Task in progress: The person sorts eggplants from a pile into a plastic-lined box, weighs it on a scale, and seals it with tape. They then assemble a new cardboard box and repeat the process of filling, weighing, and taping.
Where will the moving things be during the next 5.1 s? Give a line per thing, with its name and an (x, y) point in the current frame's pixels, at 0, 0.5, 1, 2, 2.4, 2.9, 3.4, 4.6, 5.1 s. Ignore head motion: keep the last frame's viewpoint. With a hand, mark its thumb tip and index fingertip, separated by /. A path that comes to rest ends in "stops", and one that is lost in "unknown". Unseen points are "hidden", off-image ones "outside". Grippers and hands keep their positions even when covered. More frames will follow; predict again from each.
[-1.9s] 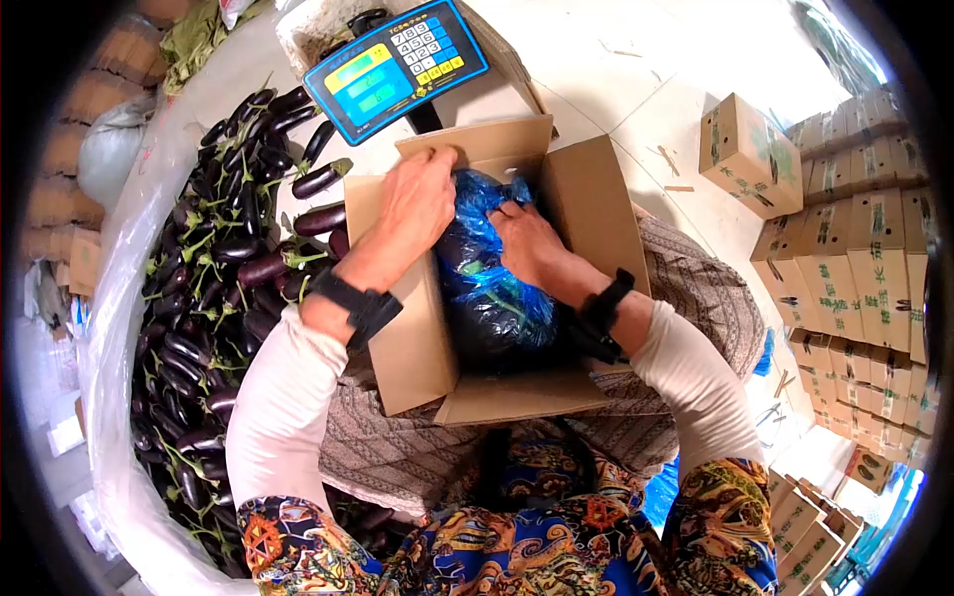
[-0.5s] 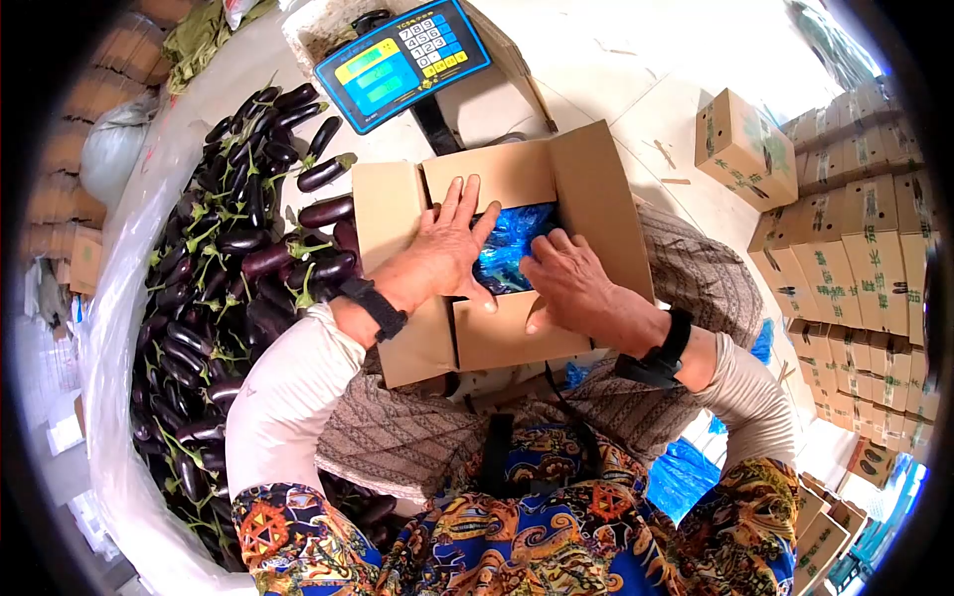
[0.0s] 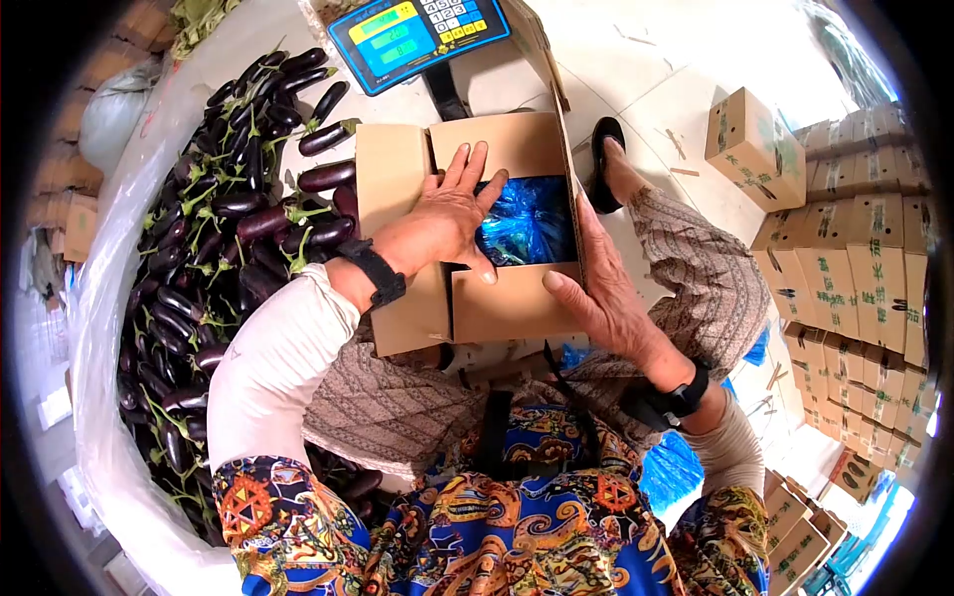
cardboard box with green print: (499, 231) (503, 234) (500, 233) (501, 191) (502, 194) (514, 197) (513, 189) (501, 194) (492, 193)
yellow tape dispenser: hidden hidden hidden hidden hidden (681, 227) (681, 227) (665, 104) (487, 108)
left hand: (481, 276)/(502, 169) (433, 293)/(477, 265) (517, 376)/(535, 318) (506, 151)/(490, 91) (510, 137)/(500, 82) (509, 130)/(499, 84) (516, 128)/(519, 83) (505, 118)/(495, 82) (478, 102)/(482, 70)
right hand: (544, 284)/(585, 198) (513, 290)/(523, 229) (517, 296)/(523, 234) (513, 308)/(513, 214) (515, 311)/(517, 214) (698, 170)/(700, 139) (703, 216)/(714, 202) (664, 151)/(663, 100) (514, 160)/(516, 102)

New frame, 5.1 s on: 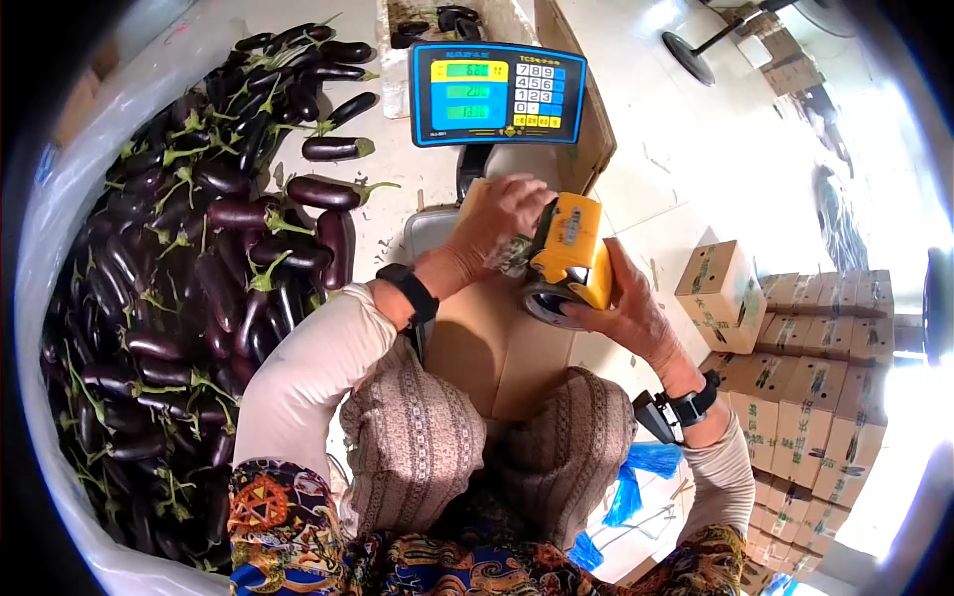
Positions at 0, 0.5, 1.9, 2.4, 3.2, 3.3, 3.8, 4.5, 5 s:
cardboard box with green print: (499, 305) (499, 305) (499, 305) (499, 305) (520, 295) (522, 296) (532, 304) (509, 312) (508, 307)
yellow tape dispenser: (566, 261) (557, 260) (555, 296) (560, 294) (582, 297) stops
left hand: (530, 214)/(552, 186) (498, 246)/(505, 244) (353, 233)/(353, 265) (432, 265)/(427, 279) (529, 218)/(538, 185) (528, 220)/(539, 186) (568, 214)/(580, 190) (572, 241)/(597, 232) (596, 240)/(597, 231)
right hand: (562, 314)/(581, 250) (559, 315)/(579, 251) (581, 333)/(596, 286) (583, 332)/(593, 286) (599, 338)/(607, 288) stops

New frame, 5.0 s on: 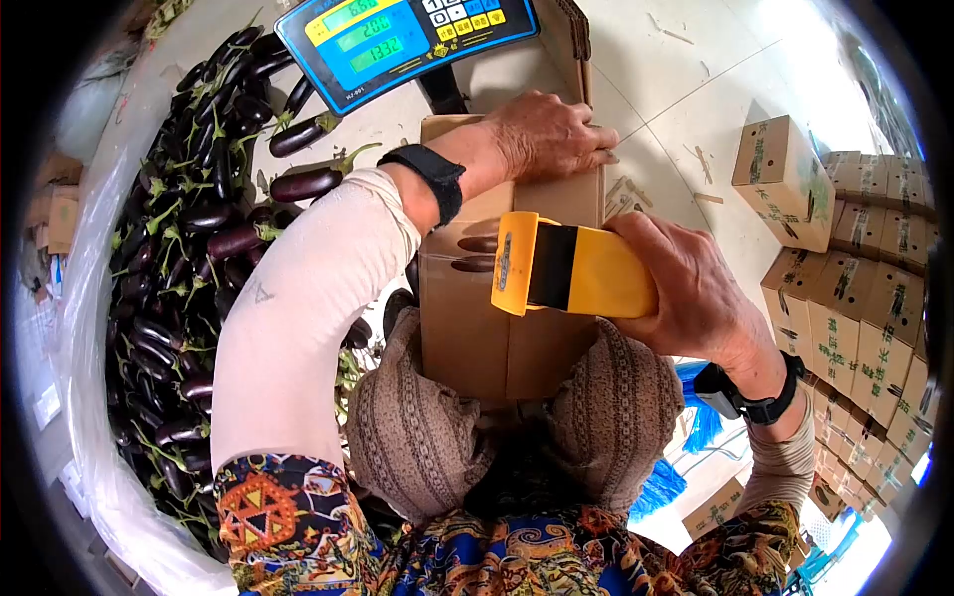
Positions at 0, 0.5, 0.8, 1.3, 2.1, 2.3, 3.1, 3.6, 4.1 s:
cardboard box with green print: (510, 261) (509, 260) (513, 257) (507, 254) (514, 244) (478, 257) (476, 240) (483, 235) (536, 248)
yellow tape dispenser: (571, 268) (611, 266) (669, 279) (627, 266) (561, 254) (439, 227) (643, 289) (597, 264) (630, 269)
left hand: (600, 151)/(600, 137) (599, 156)/(596, 140) (599, 158)/(598, 141) (401, 175)/(411, 155) (403, 195)/(431, 200) (406, 196)/(423, 179) (391, 171)/(400, 176) (401, 175)/(426, 182) (437, 187)/(477, 198)
right hand: (622, 301)/(615, 239) (655, 292)/(655, 241) (695, 300)/(693, 257) (635, 291)/(639, 250) (590, 295)/(620, 243) (499, 252)/(497, 207) (655, 316)/(678, 280) (603, 288)/(612, 253) (657, 301)/(670, 262)

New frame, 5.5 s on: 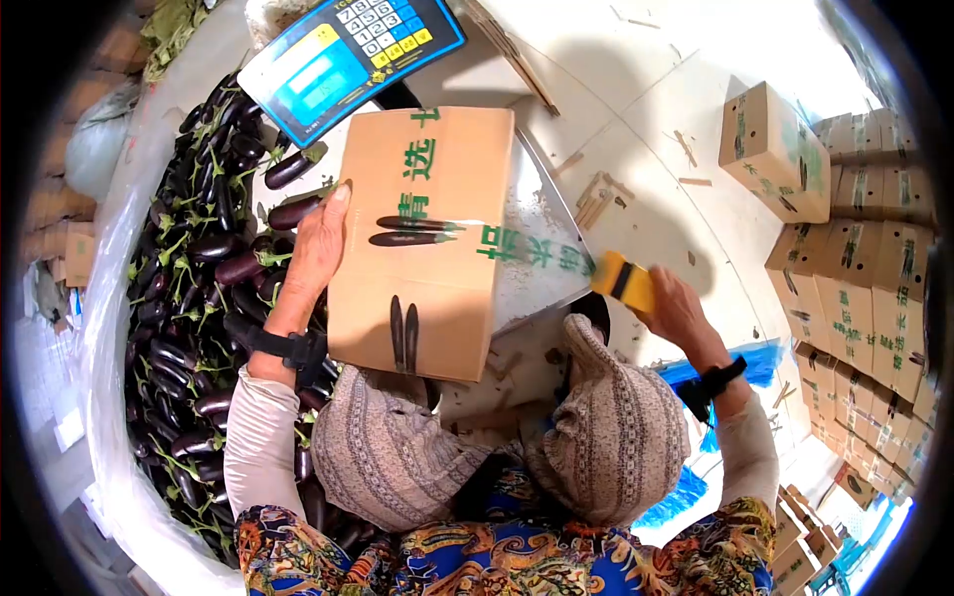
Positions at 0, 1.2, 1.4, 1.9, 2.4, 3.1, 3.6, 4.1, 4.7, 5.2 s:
cardboard box with green print: (422, 243) (512, 270) (512, 270) (452, 252) (507, 239) (507, 239) (509, 244) (515, 251) stops
yellow tape dispenser: (625, 282) (638, 194) (596, 198) (645, 187) (714, 249) (645, 246) (641, 266) (422, 220) (419, 251) (384, 264)
left hand: (341, 186)/(349, 194) (520, 262)/(525, 209) (394, 257)/(417, 262) (336, 232)/(347, 244) (418, 293)/(402, 271) (253, 279)/(262, 252) (347, 204)/(347, 179) (271, 206)/(364, 234) (258, 258)/(268, 267) (287, 255)/(298, 267)
right hand: (638, 307)/(652, 281) (652, 167)/(638, 172) (607, 179)/(592, 179) (676, 170)/(644, 162) (746, 233)/(688, 222) (659, 242)/(647, 204) (642, 297)/(641, 228) (430, 306)/(442, 191) (451, 295)/(446, 228) (417, 298)/(398, 236)

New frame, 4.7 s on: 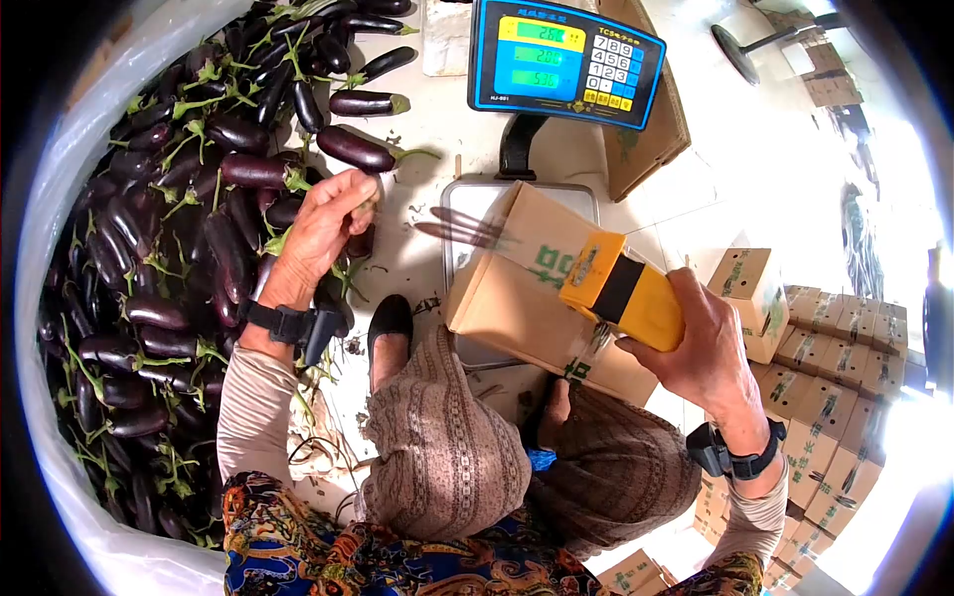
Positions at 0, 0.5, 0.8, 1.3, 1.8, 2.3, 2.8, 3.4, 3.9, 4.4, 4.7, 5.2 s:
cardboard box with green print: (549, 295) (549, 295) (549, 295) (549, 295) (549, 295) (542, 300) (569, 299) (588, 306) (571, 315) (570, 312) (572, 311) (592, 325)
yellow tape dispenser: (622, 294) (576, 285) (568, 279) (574, 282) (587, 284) (577, 281) (645, 317) (688, 358) (643, 372) (638, 390) (633, 386) (668, 378)
left hand: (372, 182)/(375, 198) (372, 194)/(374, 213) (413, 215)/(405, 235) (465, 245)/(460, 228) (489, 216)/(485, 194) (518, 195)/(522, 168) (537, 208)/(515, 166) (546, 204)/(521, 167) (537, 198)/(506, 173) (539, 195)/(507, 180) (540, 197)/(511, 186) (561, 218)/(535, 205)
right hand: (633, 337)/(663, 294) (595, 326)/(620, 276) (583, 312)/(606, 271) (576, 308)/(605, 275) (581, 309)/(605, 270) (587, 311)/(609, 272) (670, 353)/(689, 315) (690, 382)/(709, 363) (630, 384)/(656, 361) (634, 406)/(655, 394) (632, 407)/(652, 394) (644, 365)/(649, 357)

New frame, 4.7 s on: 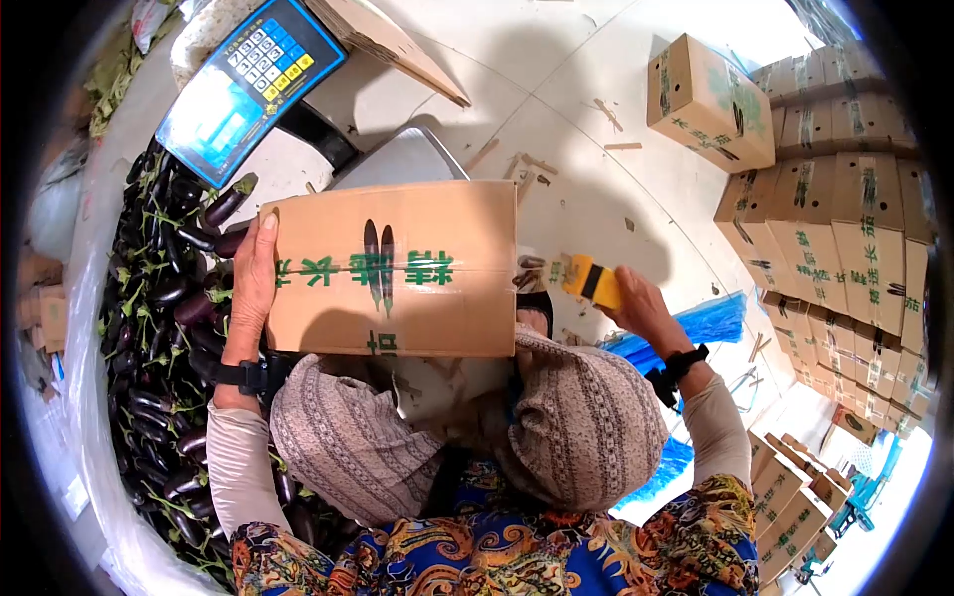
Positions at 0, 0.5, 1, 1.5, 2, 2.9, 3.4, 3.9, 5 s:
cardboard box with green print: (391, 270) (422, 268) (443, 262) (464, 258) (463, 213) (460, 263) (458, 260) (458, 262) (449, 259)
yellow tape dispenser: (590, 282) (613, 255) (613, 255) hidden hidden hidden hidden hidden hidden
left hand: (268, 217)/(276, 213) (291, 217)/(300, 210) (303, 209)/(339, 215) (325, 192)/(351, 186) (332, 138)/(367, 163) (307, 190)/(319, 172) (481, 257)/(491, 180) (417, 259)/(435, 187) (342, 232)/(349, 226)
right hand: (601, 306)/(616, 280) (571, 256)/(572, 244) (582, 275)/(585, 252) (546, 270)/(537, 249) (549, 248)/(534, 239) (625, 211)/(638, 185) (495, 249)/(517, 179) (489, 291)/(508, 197) (564, 262)/(528, 267)

